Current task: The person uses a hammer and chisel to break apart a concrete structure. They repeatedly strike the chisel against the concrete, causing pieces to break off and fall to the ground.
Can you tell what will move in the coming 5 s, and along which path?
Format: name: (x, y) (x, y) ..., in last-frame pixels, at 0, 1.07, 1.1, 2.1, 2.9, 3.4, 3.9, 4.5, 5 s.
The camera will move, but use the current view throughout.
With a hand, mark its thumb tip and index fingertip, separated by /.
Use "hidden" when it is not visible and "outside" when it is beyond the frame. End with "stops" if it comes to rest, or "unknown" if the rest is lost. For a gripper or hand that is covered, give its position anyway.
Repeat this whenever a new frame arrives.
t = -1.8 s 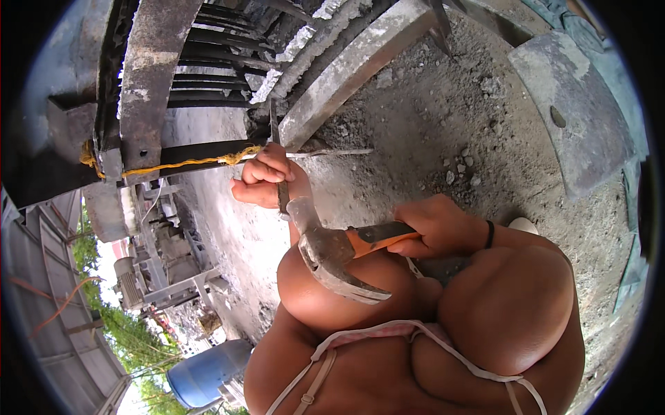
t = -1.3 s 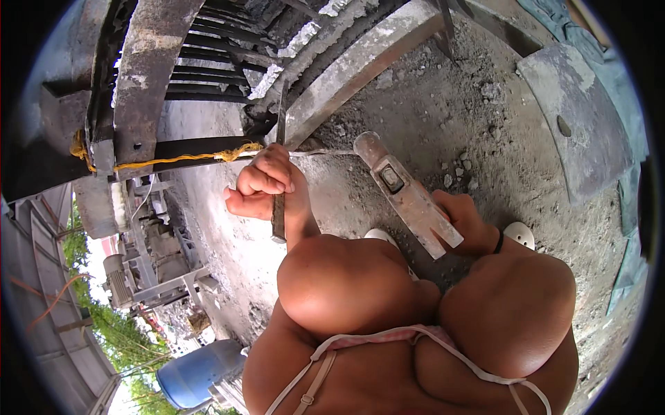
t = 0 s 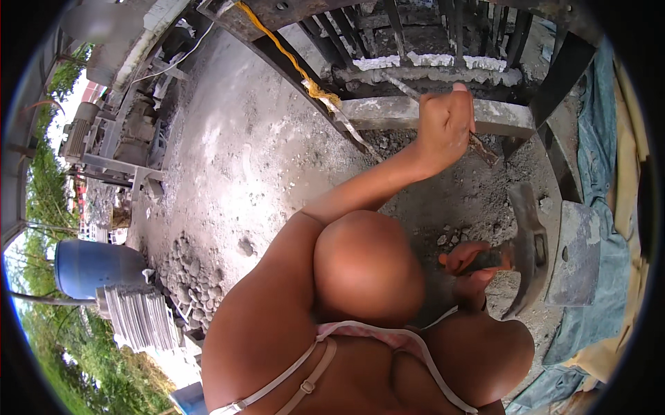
claw hammer with orange and black handle: (504, 256) (504, 246) (513, 256) (470, 240) (463, 235) (465, 248) (514, 199) (434, 114) (433, 99)
long steel chisel: (442, 114) (436, 108) (436, 108) (414, 151) (327, 145) (335, 187) (420, 213) (403, 229) (403, 229)
left hand: (453, 86)/(458, 129) (439, 67)/(453, 111) (441, 73)/(453, 116) (456, 174)/(436, 186) (216, 130)/(253, 184) (344, 127)/(335, 170) (367, 163)/(373, 172) (397, 161)/(423, 187) (402, 162)/(428, 183)
right hand: (483, 280)/(462, 256) (500, 265)/(476, 250) (503, 271)/(479, 253) (460, 259)/(450, 273) (446, 254)/(448, 262) (451, 273)/(453, 274) (496, 235)/(492, 221) (436, 137)/(417, 150) (433, 112)/(419, 131)

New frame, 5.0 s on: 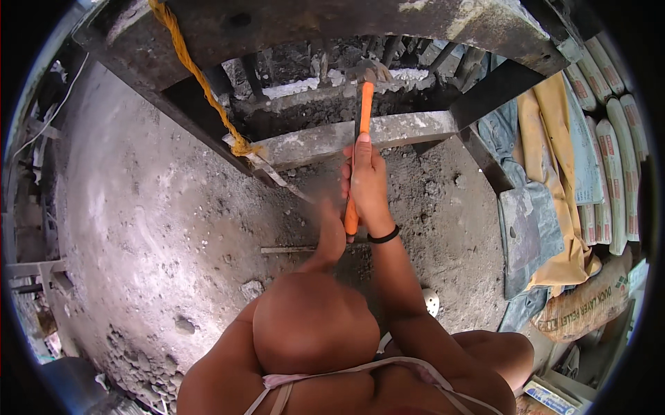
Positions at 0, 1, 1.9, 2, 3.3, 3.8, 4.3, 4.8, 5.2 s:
claw hammer with orange and black handle: (364, 124) (330, 151) (307, 138) (280, 142) (290, 128) (383, 132) (426, 119) (412, 115) (409, 107)
left hand: (328, 193)/(358, 204) (308, 239)/(329, 226) (321, 208)/(329, 176) (322, 215)/(330, 178) (310, 186)/(320, 168) (382, 225)/(380, 185) (412, 182)/(420, 161) (404, 162)/(412, 149) (398, 155)/(407, 144)
right hand: (369, 141)/(349, 160) (326, 212)/(331, 186) (323, 211)/(330, 178) (318, 209)/(326, 177) (313, 194)/(311, 177) (368, 206)/(375, 180) (404, 179)/(418, 158) (392, 163)/(403, 143) (397, 156)/(399, 138)

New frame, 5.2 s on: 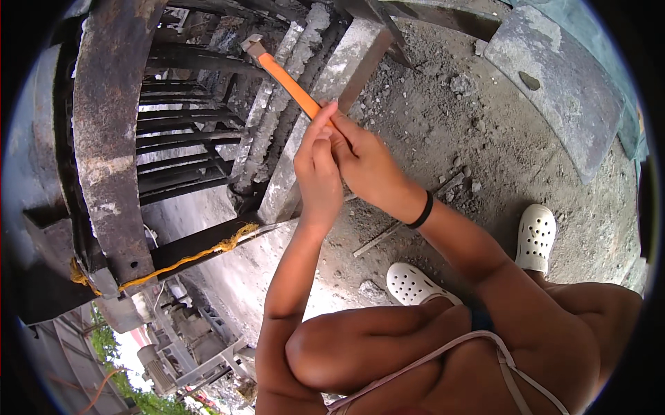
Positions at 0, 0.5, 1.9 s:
claw hammer with orange and black handle: (291, 87) (291, 110) (306, 76)
left hand: (328, 136)/(334, 110) (365, 175)/(358, 130) (356, 142)/(356, 111)
right hand: (332, 135)/(328, 110) (358, 154)/(348, 123) (357, 129)/(349, 97)

